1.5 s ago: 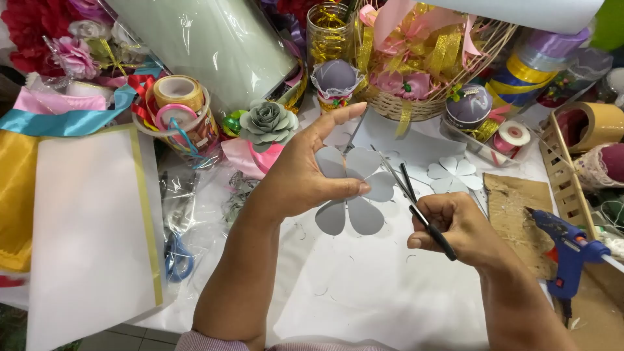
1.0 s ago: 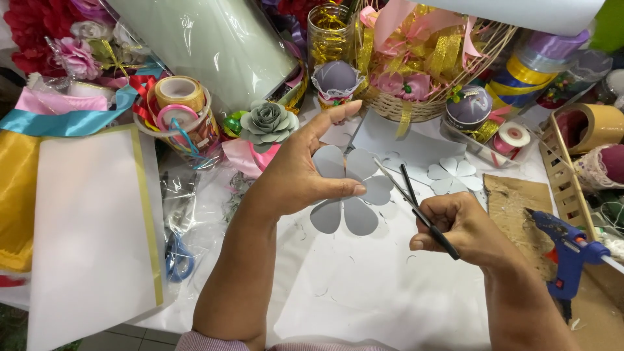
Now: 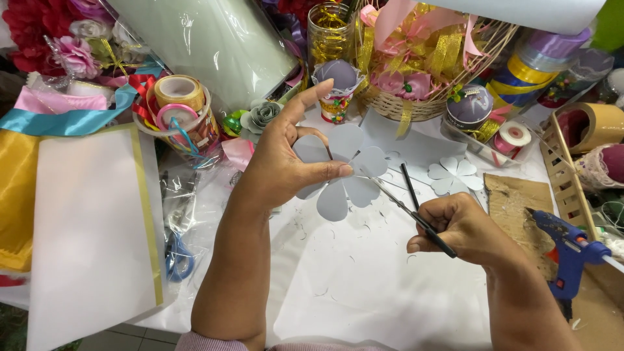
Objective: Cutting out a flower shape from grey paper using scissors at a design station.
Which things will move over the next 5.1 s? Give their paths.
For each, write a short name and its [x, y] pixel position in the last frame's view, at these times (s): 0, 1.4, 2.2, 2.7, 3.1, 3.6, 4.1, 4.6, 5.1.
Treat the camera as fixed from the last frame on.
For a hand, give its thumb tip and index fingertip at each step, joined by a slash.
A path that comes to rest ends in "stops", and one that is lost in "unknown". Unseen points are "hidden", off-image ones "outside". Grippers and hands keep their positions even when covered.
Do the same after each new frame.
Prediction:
grey paper flower cutout: [339, 174] [359, 164] [401, 163] [399, 170] [384, 143] [390, 134] [411, 122] [355, 127] [360, 137]
black-handled scissors: [411, 214] [490, 136] [506, 126] [510, 134] [484, 126] [494, 129] [516, 143] [403, 165] [411, 169]
left hand: [352, 169]/[331, 86] [366, 162]/[347, 86] [411, 188]/[403, 191] [419, 197]/[407, 168] [401, 156]/[391, 152] [407, 158]/[398, 151] [434, 159]/[427, 150] [381, 140]/[377, 141] [393, 156]/[386, 152]
right hand: [405, 247]/[446, 237] [445, 170]/[439, 168] [438, 163]/[439, 149] [428, 157]/[446, 149] [422, 162]/[435, 153] [430, 155]/[441, 154] [449, 164]/[455, 166] [374, 210]/[371, 185] [376, 210]/[376, 186]

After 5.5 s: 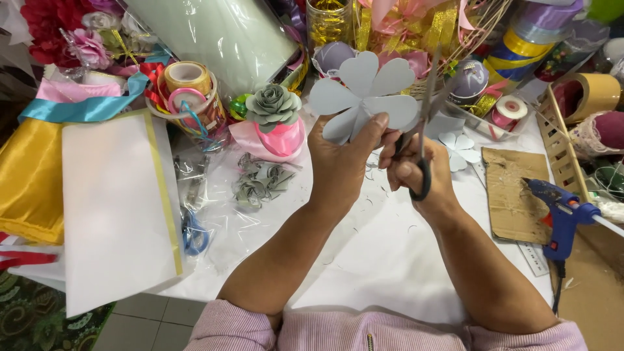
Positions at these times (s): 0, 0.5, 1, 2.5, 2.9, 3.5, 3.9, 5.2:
grey paper flower cutout: [364, 99] [397, 161] [397, 168] [390, 140] [387, 141] [367, 141] [348, 147] [347, 102]
black-handled scissors: [422, 127] [490, 113] [470, 114] [412, 117] [411, 114] [401, 136] [394, 146] [403, 129]
left hand: [385, 118]/[383, 122] [410, 164]/[413, 151] [412, 150]/[388, 85] [392, 120]/[346, 68] [390, 121]/[344, 66] [375, 122]/[331, 53] [362, 129]/[325, 49] [369, 99]/[332, 84]
right hand: [398, 167]/[385, 153] [434, 144]/[440, 150] [418, 148]/[437, 160] [391, 162]/[399, 164] [389, 162]/[398, 164] [382, 168]/[401, 175] [383, 176]/[409, 178] [379, 166]/[387, 163]

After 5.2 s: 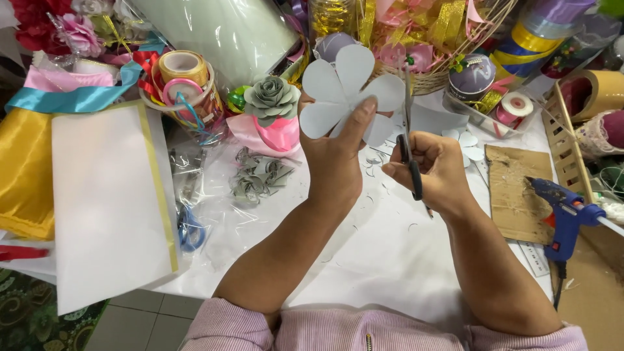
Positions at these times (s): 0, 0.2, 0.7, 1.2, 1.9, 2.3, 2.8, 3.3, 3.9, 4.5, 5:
grey paper flower cutout: [352, 98] [361, 106] [361, 103] [351, 96] [341, 97] [344, 100] [354, 108] [395, 153] [397, 143] stops
black-handled scissors: [409, 127] [413, 127] [415, 127] [411, 129] [402, 137] [403, 141] [418, 128] [436, 175] [431, 155] [428, 143] [431, 144]
left hand: [375, 96]/[336, 78] [389, 107]/[341, 82] [380, 111]/[325, 71] [371, 106]/[315, 49] [359, 110]/[310, 37] [364, 115]/[318, 41] [344, 106]/[346, 97] [387, 144]/[397, 144] [388, 134]/[400, 136] [388, 135]/[402, 136] [399, 142]/[408, 140]
right hand: [383, 164]/[391, 162] [383, 162]/[389, 155] [386, 161]/[405, 167] [390, 164]/[414, 171] [389, 173]/[415, 174] [391, 178]/[417, 177] [412, 174]/[392, 163] [413, 200]/[403, 178] [422, 196]/[401, 173] [403, 183]/[418, 180] [410, 181]/[399, 165]

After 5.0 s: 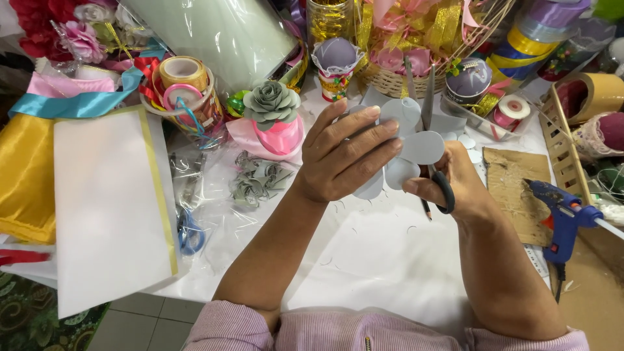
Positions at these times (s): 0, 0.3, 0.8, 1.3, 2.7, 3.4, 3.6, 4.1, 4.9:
grey paper flower cutout: [398, 146] [397, 146] [394, 143] [379, 140] [347, 95] [355, 102] [353, 101] [348, 98] [342, 100]
black-handled scissors: [428, 146] [428, 145] [428, 143] [425, 141] [407, 137] [412, 130] [412, 130] [408, 136] [401, 141]
left hand: [395, 144]/[404, 143] [396, 144]/[404, 143] [392, 144]/[403, 142] [374, 131]/[381, 130] [371, 109]/[351, 89] [386, 114]/[364, 86] [388, 117]/[366, 89] [380, 115]/[368, 91] [371, 122]/[360, 99]
right hand: [407, 183]/[397, 167] [409, 182]/[398, 169] [410, 179]/[409, 178] [407, 176]/[416, 181] [391, 167]/[403, 172] [393, 168]/[397, 166] [396, 168]/[401, 168] [398, 172]/[410, 176] [395, 177]/[407, 181]

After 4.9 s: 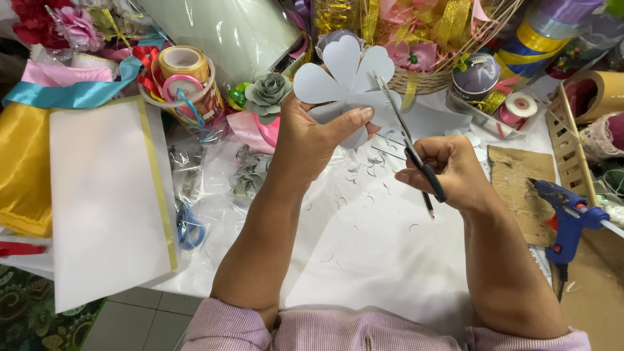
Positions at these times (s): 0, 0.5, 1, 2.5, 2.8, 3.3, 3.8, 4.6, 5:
grey paper flower cutout: [348, 93] [342, 86] [391, 149] [370, 111] [370, 113] [368, 111] [369, 111] [357, 116] [346, 121]
black-handled scissors: [407, 137] [444, 111] [494, 111] [420, 130] [422, 128] [421, 129] [422, 129] [417, 136] [409, 144]
left hand: [378, 117]/[367, 92] [374, 105]/[369, 98] [412, 140]/[402, 68] [375, 111]/[340, 45] [372, 106]/[341, 46] [370, 105]/[340, 47] [371, 106]/[342, 46] [362, 109]/[329, 36] [353, 116]/[325, 37]
right hand: [399, 173]/[412, 178] [432, 153]/[413, 158] [440, 146]/[464, 163] [401, 173]/[400, 161] [406, 173]/[408, 166] [405, 173]/[410, 167] [405, 172]/[416, 170] [405, 181]/[428, 176] [403, 187]/[427, 183]

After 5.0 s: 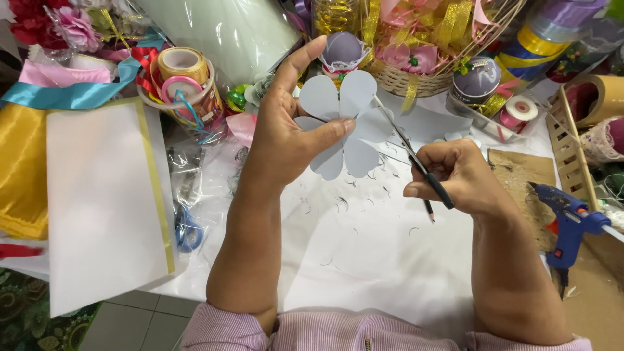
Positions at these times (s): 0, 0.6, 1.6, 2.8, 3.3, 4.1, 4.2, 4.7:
grey paper flower cutout: [345, 126] [339, 128] [389, 151] [421, 126] [408, 128] [398, 146] [392, 138] [417, 159]
black-handled scissors: [409, 149] [415, 146] [496, 116] [526, 113] [515, 114] [479, 116] [494, 110] [487, 122]
left hand: [352, 122]/[325, 42] [347, 123]/[324, 43] [397, 151]/[389, 74] [409, 125]/[397, 76] [422, 139]/[390, 76] [407, 142]/[365, 66] [401, 130]/[352, 57] [428, 146]/[430, 117]
right hand: [402, 192]/[427, 189] [411, 189]/[424, 186] [426, 146]/[439, 143] [453, 136]/[458, 133] [441, 135]/[452, 132] [422, 155]/[435, 149] [430, 146]/[441, 136] [429, 157]/[444, 150]

